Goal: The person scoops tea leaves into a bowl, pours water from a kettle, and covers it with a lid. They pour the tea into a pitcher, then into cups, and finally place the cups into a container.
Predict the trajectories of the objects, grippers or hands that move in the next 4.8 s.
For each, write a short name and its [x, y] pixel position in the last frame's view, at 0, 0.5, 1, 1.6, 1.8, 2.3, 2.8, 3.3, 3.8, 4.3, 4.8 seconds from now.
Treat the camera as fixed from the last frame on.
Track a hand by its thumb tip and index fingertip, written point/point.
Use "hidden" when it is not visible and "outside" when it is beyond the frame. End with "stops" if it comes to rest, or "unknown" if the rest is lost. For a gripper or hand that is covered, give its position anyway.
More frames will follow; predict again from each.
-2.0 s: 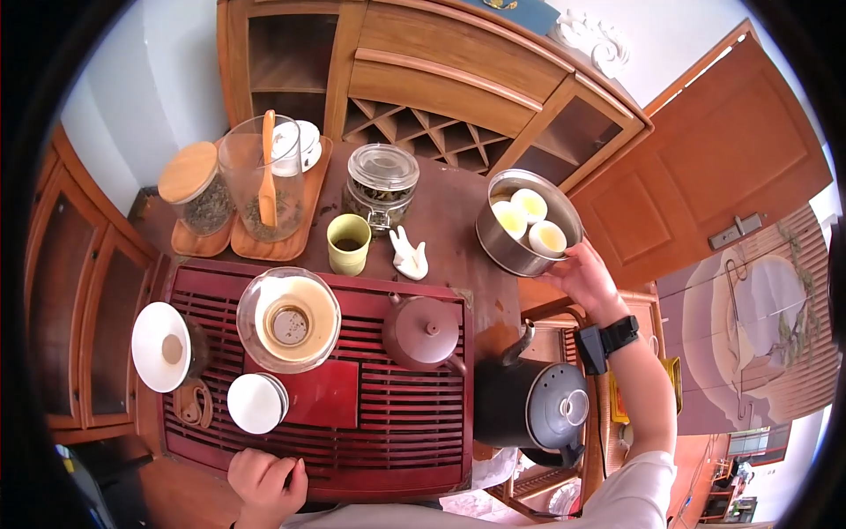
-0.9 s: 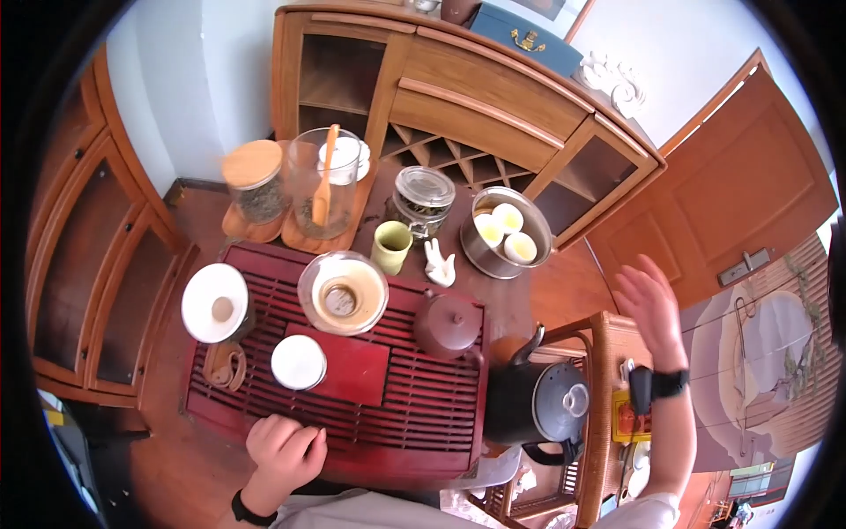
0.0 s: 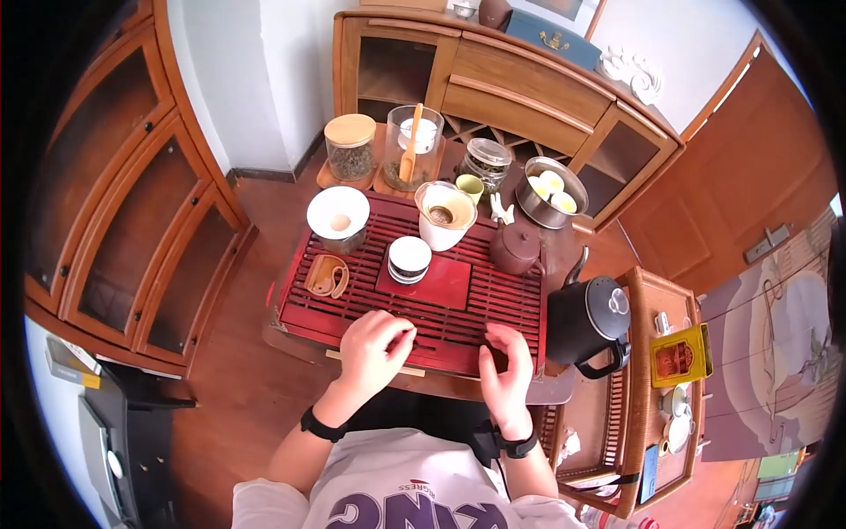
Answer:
dark teacup with white interior: [410, 255] [411, 256] [423, 258] [447, 284] [455, 287] [455, 287] [455, 287] [461, 285] [466, 284] [490, 305] [477, 301]
dark teacup with white interior: hidden hidden [398, 267] [407, 273] [411, 275] [449, 270] [494, 291] [453, 280] [445, 280] stops
dark teacup with white interior: hidden [406, 277] [403, 284] [400, 292] [404, 294] [404, 277] stops
left hand: [410, 332]/[405, 328] [413, 288]/[401, 236] [413, 286]/[404, 249] [418, 295]/[396, 253] [417, 297]/[399, 258] [415, 294]/[392, 253] [413, 292]/[395, 255] [413, 290]/[402, 265] [417, 294]/[407, 268] [426, 307]/[413, 262] [430, 316]/[427, 265]
right hand: [485, 349]/[490, 329] [414, 291]/[435, 240] [409, 280]/[434, 239] [434, 301]/[461, 257] [421, 297]/[451, 252] [434, 290]/[471, 244] [478, 304]/[516, 270] [438, 300]/[469, 256] [450, 300]/[491, 263] [474, 318]/[515, 283] [462, 317]/[500, 278]

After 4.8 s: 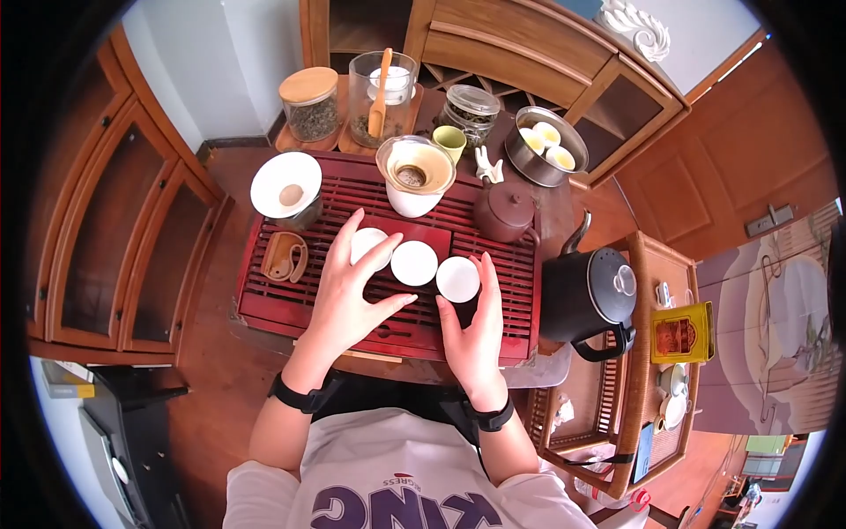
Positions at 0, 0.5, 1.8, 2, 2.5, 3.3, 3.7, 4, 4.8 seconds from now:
left hand: [404, 297]/[396, 239] [392, 283]/[388, 245] [400, 297]/[398, 246] [392, 292]/[385, 227] [375, 274]/[370, 229] [372, 276]/[374, 233] [395, 286]/[384, 236] [407, 291]/[383, 231] [377, 272]/[375, 229]
right hand: [441, 298]/[486, 253] [438, 297]/[478, 254] [435, 304]/[481, 254] [437, 304]/[480, 255] [439, 303]/[479, 254] [440, 302]/[478, 254] [435, 303]/[478, 255] [440, 301]/[486, 257] [408, 287]/[431, 221]

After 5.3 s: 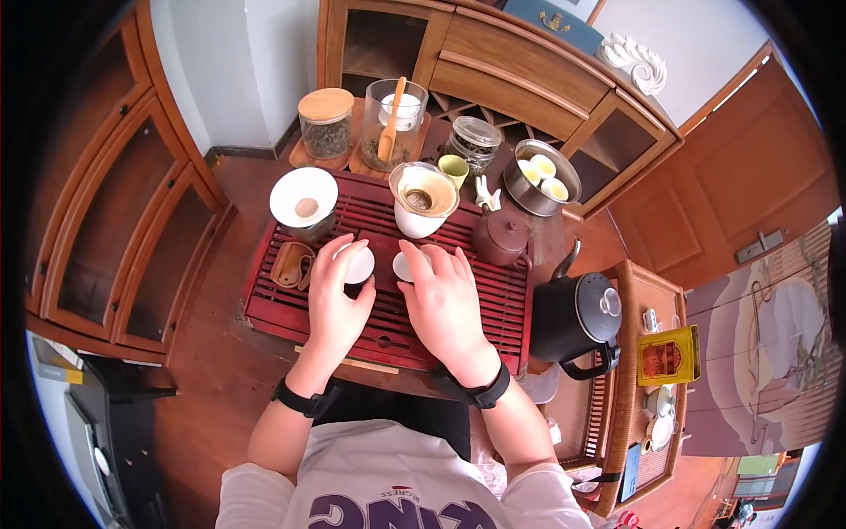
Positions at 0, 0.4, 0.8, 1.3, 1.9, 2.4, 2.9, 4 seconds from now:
dark teacup with white interior: [406, 267] [402, 277] stops
brown clay teapot: [501, 238] [501, 238] [501, 238] [501, 238] [503, 241] [503, 259] [504, 294] [499, 297]
left hand: [366, 281]/[363, 242] [369, 281]/[368, 243] [370, 282]/[370, 244] [369, 285]/[371, 247] [368, 289]/[373, 256] [390, 299]/[390, 275] [389, 294]/[380, 262] [382, 283]/[361, 246]
right hand: [408, 284]/[406, 240] [400, 299]/[396, 251] [394, 303]/[399, 252] [517, 294]/[544, 264] [511, 273]/[509, 278] [506, 279]/[503, 300] [529, 309]/[514, 329] [538, 292]/[539, 332]

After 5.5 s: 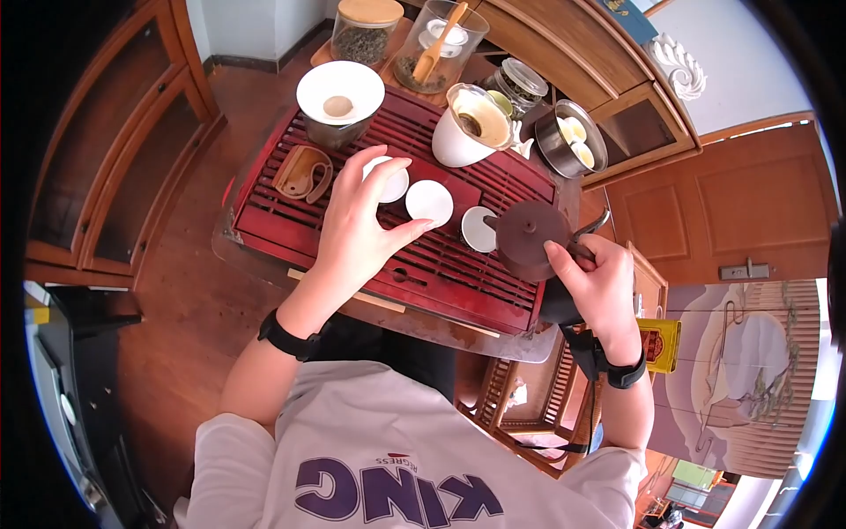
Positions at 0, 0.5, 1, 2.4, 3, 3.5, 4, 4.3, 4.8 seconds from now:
brown clay teapot: [533, 239] [535, 236] [539, 233] [543, 232] [549, 234] [549, 232] [544, 235] [544, 230] [545, 237]
left hand: [424, 222]/[407, 162] [426, 224]/[406, 162] [422, 213]/[404, 161] [418, 200]/[400, 161] unknown
right hand: [546, 249]/[588, 274] [547, 245]/[587, 267] [562, 234]/[572, 268] [553, 245]/[595, 261] [558, 247]/[601, 262] [558, 248]/[603, 263] [553, 253]/[598, 263] [552, 247]/[597, 259] [572, 228]/[583, 269]

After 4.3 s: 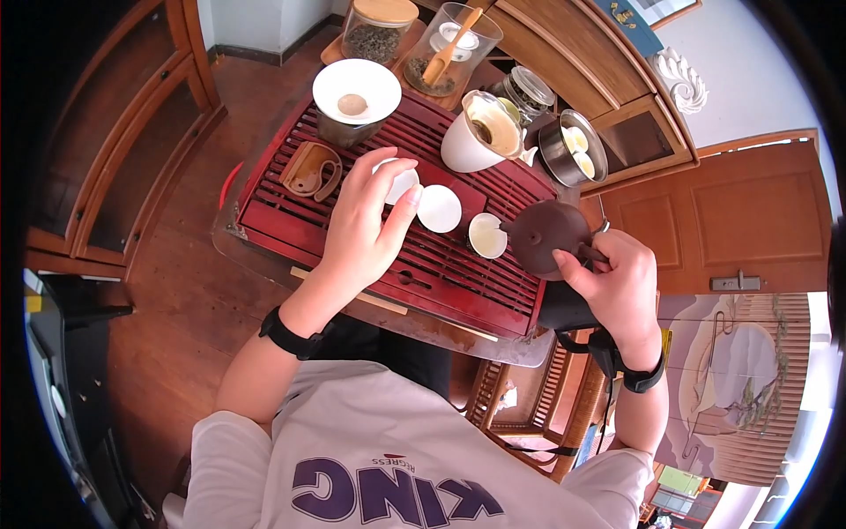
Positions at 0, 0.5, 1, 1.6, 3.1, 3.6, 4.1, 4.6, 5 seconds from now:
brown clay teapot: [550, 239] [549, 246] [538, 206] [504, 208] [515, 192] [517, 200] [516, 199] [512, 196] [508, 198]
left hand: [416, 192]/[410, 164] [413, 191]/[408, 164] [406, 185]/[401, 156] [402, 181]/[395, 155] [419, 235]/[411, 152] [427, 243]/[423, 175] [430, 236]/[428, 186] stops
right hand: [557, 257]/[599, 270] [575, 239]/[583, 278] [568, 199]/[583, 244] [517, 221]/[576, 237] [521, 222]/[572, 219] [521, 228]/[571, 225] [521, 223]/[583, 230] [517, 224]/[579, 226] [511, 233]/[566, 228]

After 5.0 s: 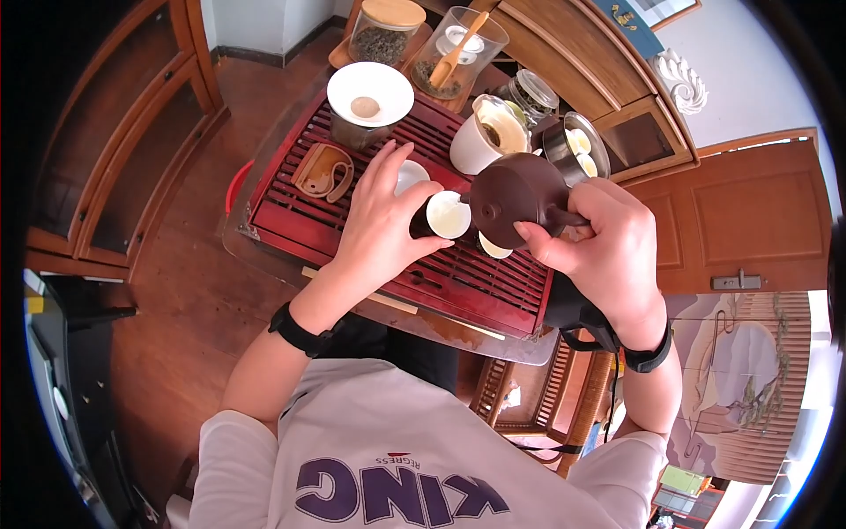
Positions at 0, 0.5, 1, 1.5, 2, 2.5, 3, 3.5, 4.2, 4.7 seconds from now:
brown clay teapot: [520, 200] [521, 199] [526, 203] [499, 162] [465, 166] [478, 154] [478, 151] [474, 149] stops
right hand: [523, 233]/[575, 229] [525, 232]/[575, 225] [548, 199]/[575, 226] [521, 157]/[569, 193] [469, 188]/[530, 186] [485, 188]/[539, 173] [490, 199]/[541, 181] [489, 206]/[538, 184] stops

